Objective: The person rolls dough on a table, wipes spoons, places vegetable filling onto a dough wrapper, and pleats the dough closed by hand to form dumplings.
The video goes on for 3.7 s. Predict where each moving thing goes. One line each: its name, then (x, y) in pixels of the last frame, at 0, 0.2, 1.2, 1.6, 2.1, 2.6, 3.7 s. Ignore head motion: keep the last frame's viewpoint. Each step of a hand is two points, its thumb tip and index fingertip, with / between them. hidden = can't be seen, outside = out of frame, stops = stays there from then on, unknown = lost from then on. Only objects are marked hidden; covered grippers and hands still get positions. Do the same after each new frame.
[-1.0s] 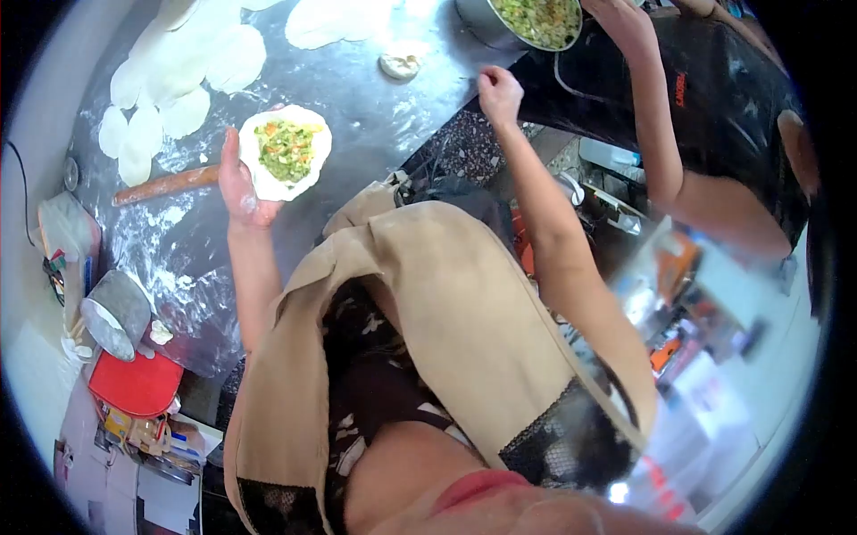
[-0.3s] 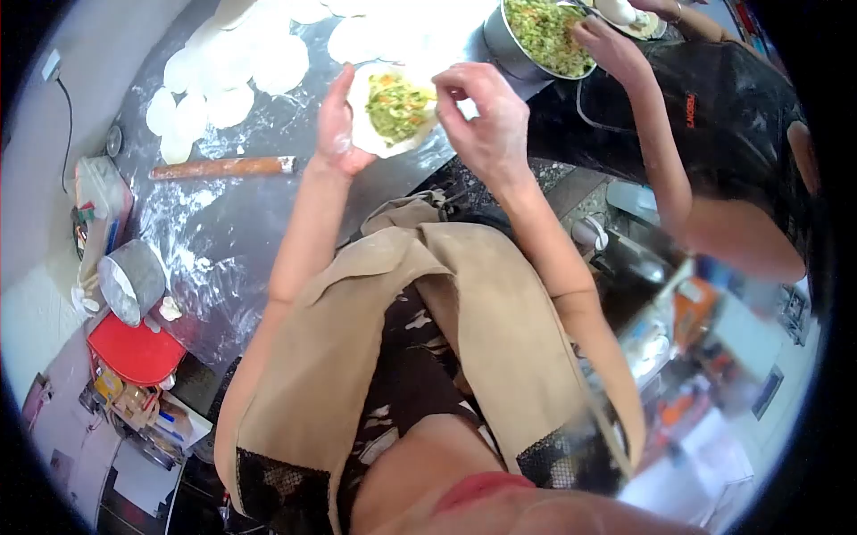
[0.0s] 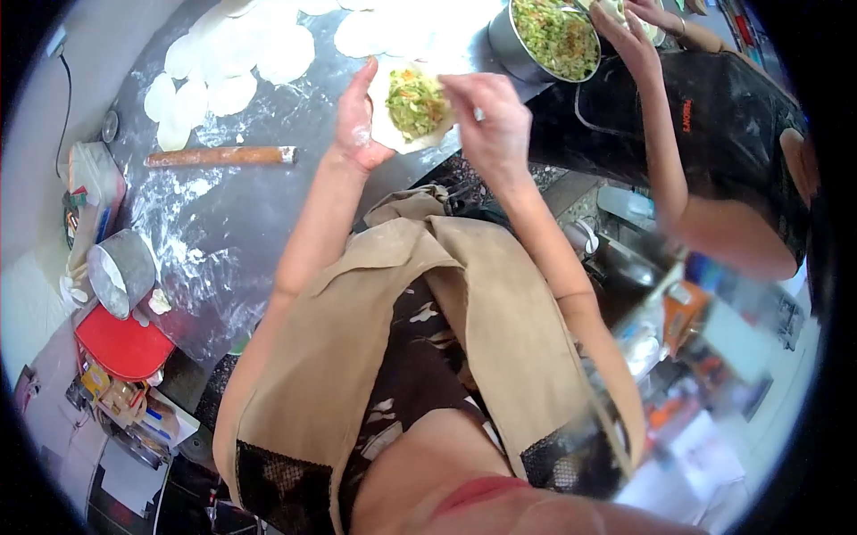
dough wrapper with vegetable filling: (414, 104) (413, 107) (414, 125) (417, 123) (423, 120) (425, 127) (418, 103)
left hand: (368, 62)/(422, 64) (376, 63)/(428, 68) (396, 89)/(428, 90) (404, 91)/(433, 91) (422, 107)/(432, 91) (431, 109)/(442, 106) (396, 63)/(431, 67)
right hand: (452, 91)/(452, 78) (474, 92)/(465, 89) (451, 102)/(449, 103) (457, 105)/(458, 100) (459, 108)/(461, 103) (464, 115)/(467, 107) (464, 99)/(459, 97)

